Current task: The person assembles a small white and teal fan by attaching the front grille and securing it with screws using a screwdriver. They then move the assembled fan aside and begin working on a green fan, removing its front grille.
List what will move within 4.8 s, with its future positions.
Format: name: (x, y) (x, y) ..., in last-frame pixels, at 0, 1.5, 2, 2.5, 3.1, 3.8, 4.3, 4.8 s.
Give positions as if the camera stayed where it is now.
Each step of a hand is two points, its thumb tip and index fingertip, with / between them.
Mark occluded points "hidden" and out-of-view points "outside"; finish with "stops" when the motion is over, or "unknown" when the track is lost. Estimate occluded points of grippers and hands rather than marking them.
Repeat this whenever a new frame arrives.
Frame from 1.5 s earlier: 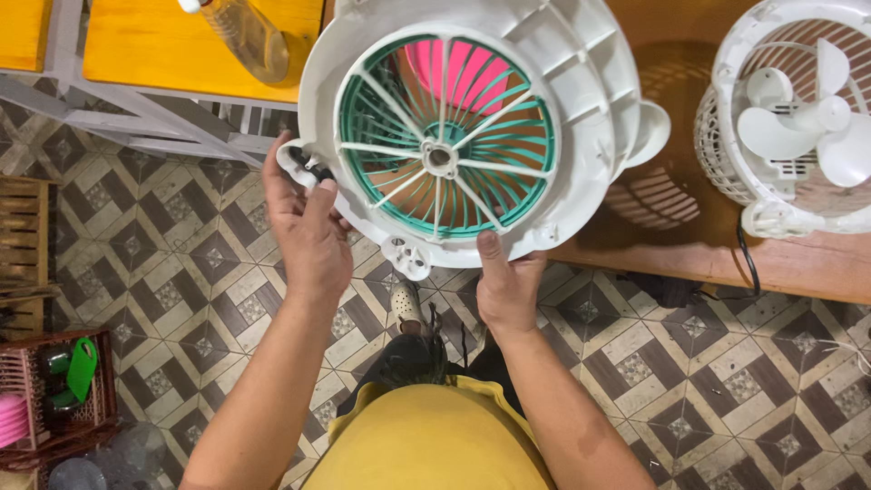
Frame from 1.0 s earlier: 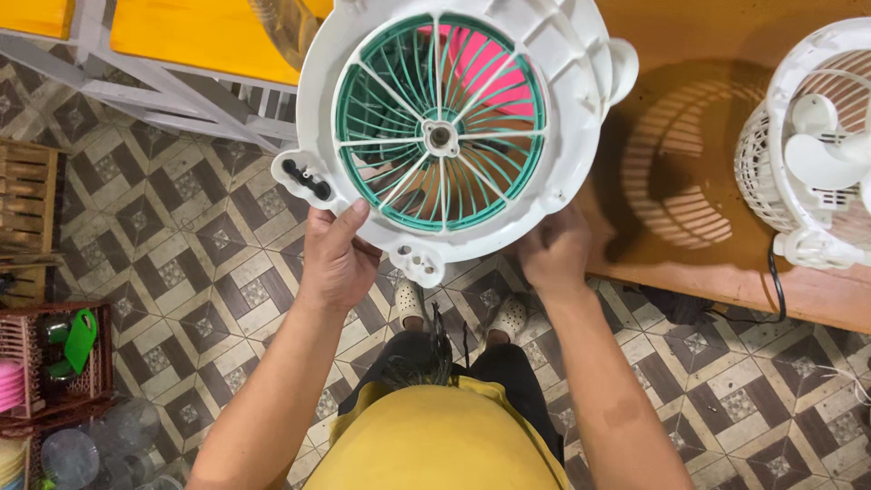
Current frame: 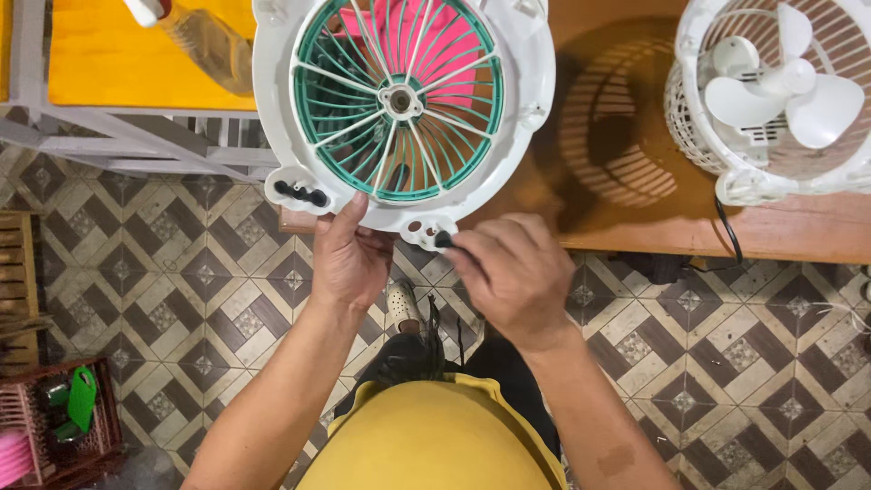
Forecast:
white and teal front fan grille: (400, 101) (407, 104) (416, 105) (396, 102) (394, 100) (419, 82) (407, 81) (439, 93)
small black paw-pad insert: (444, 241) (431, 232) (430, 231) (422, 224) (426, 219) (410, 215) (394, 218) (390, 223)
left hand: (362, 197)/(360, 170) (417, 227)/(409, 206) (420, 232)/(408, 198) (412, 220)/(397, 198) (415, 224)/(396, 196) (409, 219)/(377, 179) (393, 213)/(352, 164) (390, 214)/(365, 162)
right hand: (449, 252)/(465, 240) (436, 244)/(460, 188) (437, 240)/(445, 216) (428, 227)/(440, 200) (439, 225)/(439, 211) (422, 227)/(417, 212) (447, 224)/(434, 203) (500, 171)/(500, 145)

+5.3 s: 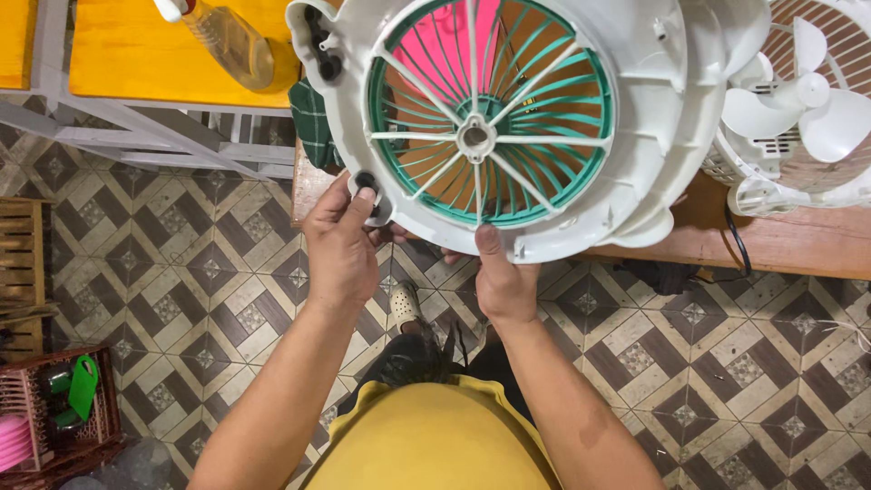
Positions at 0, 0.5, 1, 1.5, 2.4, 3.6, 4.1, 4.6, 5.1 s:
white and teal front fan grille: (497, 122) (494, 120) (495, 117) (492, 112) (505, 102) (647, 171) (489, 9) outside (702, 64)
small black paw-pad insert: (366, 191) (362, 188) (362, 183) (363, 188) (384, 197) hidden hidden (530, 166) (599, 204)
left hand: (368, 190)/(372, 165) (361, 193)/(375, 174) (361, 199)/(365, 154) (353, 199)/(357, 157) (374, 206)/(327, 132) (476, 245)/(488, 213) (401, 129)/(402, 94) (516, 135)/(511, 98) (593, 174)/(550, 121)
right hand: (484, 228)/(468, 215) (480, 229)/(459, 224) (466, 226)/(463, 209) (467, 225)/(463, 208) (497, 211)/(492, 203) (571, 96)/(547, 70) (597, 92)/(589, 64) (758, 142)/(764, 88) (804, 195)/(794, 155)

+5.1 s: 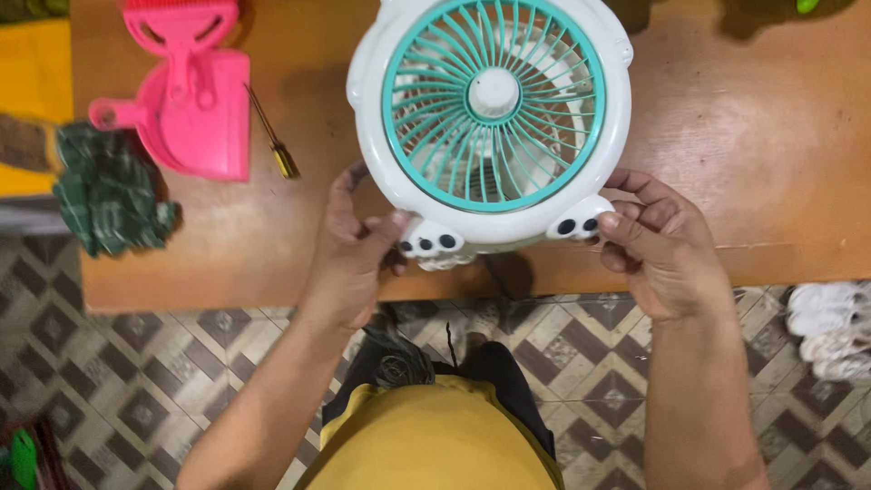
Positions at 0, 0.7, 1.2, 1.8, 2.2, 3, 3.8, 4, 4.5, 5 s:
white and teal front fan grille: (493, 103) (503, 115) (510, 114) (497, 120) (496, 120) (491, 121) (495, 121) (488, 121) (479, 123) (489, 130)
small black paw-pad insert: (427, 244) (444, 243) (460, 246) (447, 246) (445, 244) (439, 243) (440, 245) (435, 245) (440, 248) (451, 257)
left hand: (409, 218)/(378, 167) (441, 265)/(424, 229) (459, 264)/(437, 231) (444, 264)/(424, 232) (442, 261)/(422, 230) (439, 259)/(419, 223) (439, 257)/(428, 226) (427, 252)/(418, 225) (394, 236)/(413, 237) (434, 233)/(410, 215)
right hand: (605, 217)/(603, 175) (611, 209)/(604, 180) (619, 202)/(614, 168) (601, 211)/(603, 178) (595, 209)/(592, 181) (589, 216)/(591, 201) (574, 236)/(579, 201) (574, 238)/(577, 205) (587, 201)/(598, 152) (588, 194)/(583, 159)

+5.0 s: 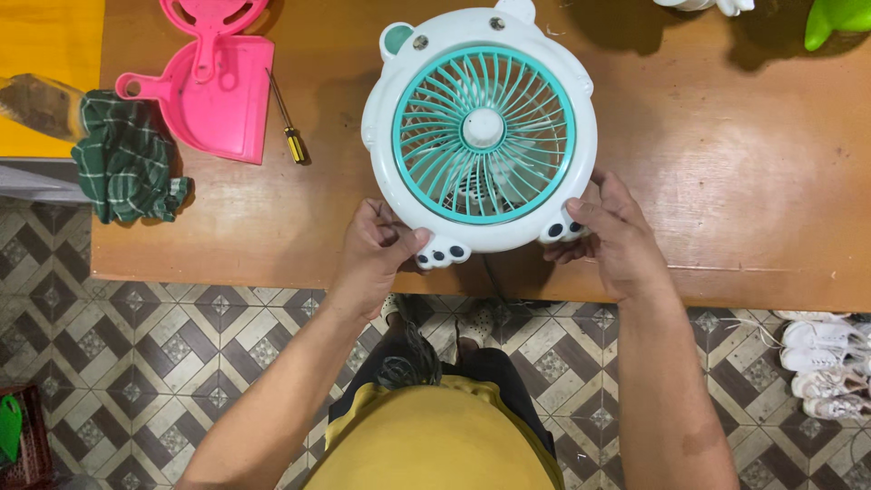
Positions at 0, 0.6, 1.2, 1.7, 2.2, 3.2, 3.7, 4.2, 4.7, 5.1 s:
white and teal front fan grille: (482, 133) (478, 129) (456, 139) (446, 139) (411, 118) (445, 182) (472, 115) (466, 115) (421, 151) (454, 114)
white fan body with blades and rear cage: (485, 174) (471, 167) (443, 170) (432, 158) (446, 51) (474, 103) (517, 7) outside (458, 56) (501, 30)
small black paw-pad insert: (438, 255) (444, 251) (457, 266) (467, 264) hidden hidden (536, 195) (534, 191) hidden hidden
left hand: (423, 230)/(401, 212) (366, 127)/(374, 121) (350, 150)/(363, 153) (337, 148)/(349, 141) (333, 93)/(351, 79) (340, 141)/(338, 114) (372, 115)/(341, 41) (366, 108)/(339, 26) (342, 105)/(334, 76) (352, 51)/(351, 25)
right hand: (573, 201)/(571, 168) (581, 103)/(563, 117) (544, 79)/(535, 96) (524, 63)/(522, 72) (459, 167)/(492, 102) (504, 206)/(519, 187) (569, 92)/(595, 66) (561, 124)/(587, 53) (521, 166)/(528, 146) (582, 134)/(598, 125)

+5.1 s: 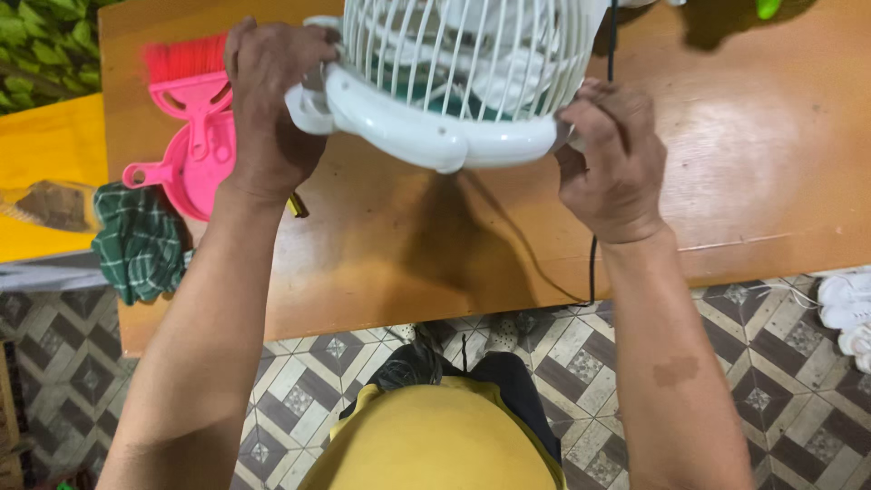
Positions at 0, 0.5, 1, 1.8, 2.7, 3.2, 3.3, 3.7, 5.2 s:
white and teal front fan grille: (435, 129) (476, 200) (490, 199) (493, 162) (471, 167) stops
white fan body with blades and rear cage: (465, 48) (512, 114) (542, 135) (539, 150) stops
left hand: (335, 86)/(330, 63) (411, 163)/(413, 144) (424, 181)/(439, 165) (444, 172)/(447, 172) (428, 212)/(401, 180) (262, 272)/(253, 252) (242, 274)/(234, 254) (229, 272)/(221, 252) (291, 226)/(294, 209)
right hand: (561, 130)/(572, 120) (583, 196)/(572, 198) (623, 220)/(612, 209) (614, 212)/(617, 198) (502, 209)/(519, 204) (365, 154)/(402, 95) (401, 148)/(445, 104) (415, 161)/(410, 144) (377, 199)/(373, 187)

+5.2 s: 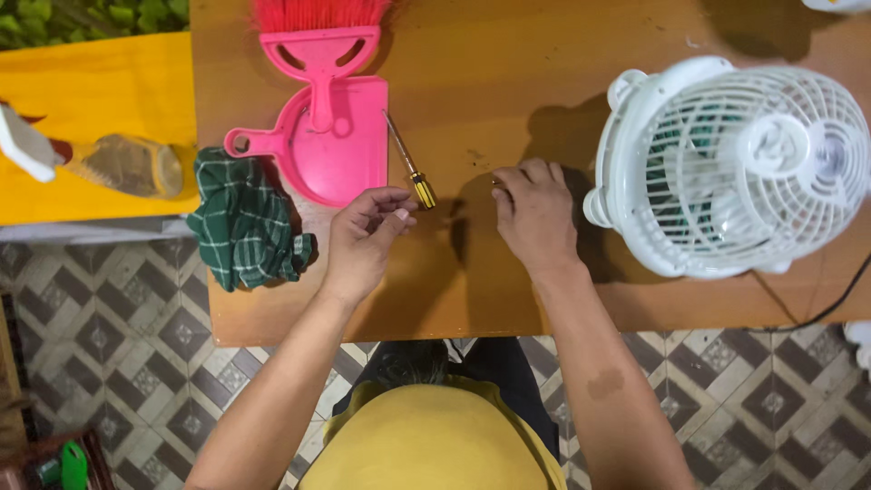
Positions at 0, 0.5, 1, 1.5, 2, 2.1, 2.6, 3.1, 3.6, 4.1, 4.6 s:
yellow-handled screwdriver: (414, 173) (414, 173) (414, 173) (414, 173) (414, 173) (414, 173) (448, 174) (724, 222) (708, 232) hidden hidden
small screw: (494, 181) (483, 221) hidden hidden hidden hidden hidden hidden hidden hidden hidden
left hand: (404, 213)/(407, 194) (471, 220)/(488, 223) (557, 237)/(563, 237) (578, 226)/(575, 188) (531, 216)/(528, 185) (486, 200)/(486, 177) (382, 206)/(382, 192) (531, 243)/(522, 186) (605, 233)/(589, 202) (598, 236)/(582, 209) (599, 240)/(585, 215)
right hand: (504, 191)/(502, 177) (489, 231)/(493, 220) (619, 245)/(625, 241) (651, 212)/(643, 210) (603, 195)/(595, 189) (533, 198)/(535, 190) (460, 200)/(461, 175) (726, 215)/(733, 202) (728, 238)/(725, 225) (684, 238)/(688, 218) (682, 223)/(704, 206)

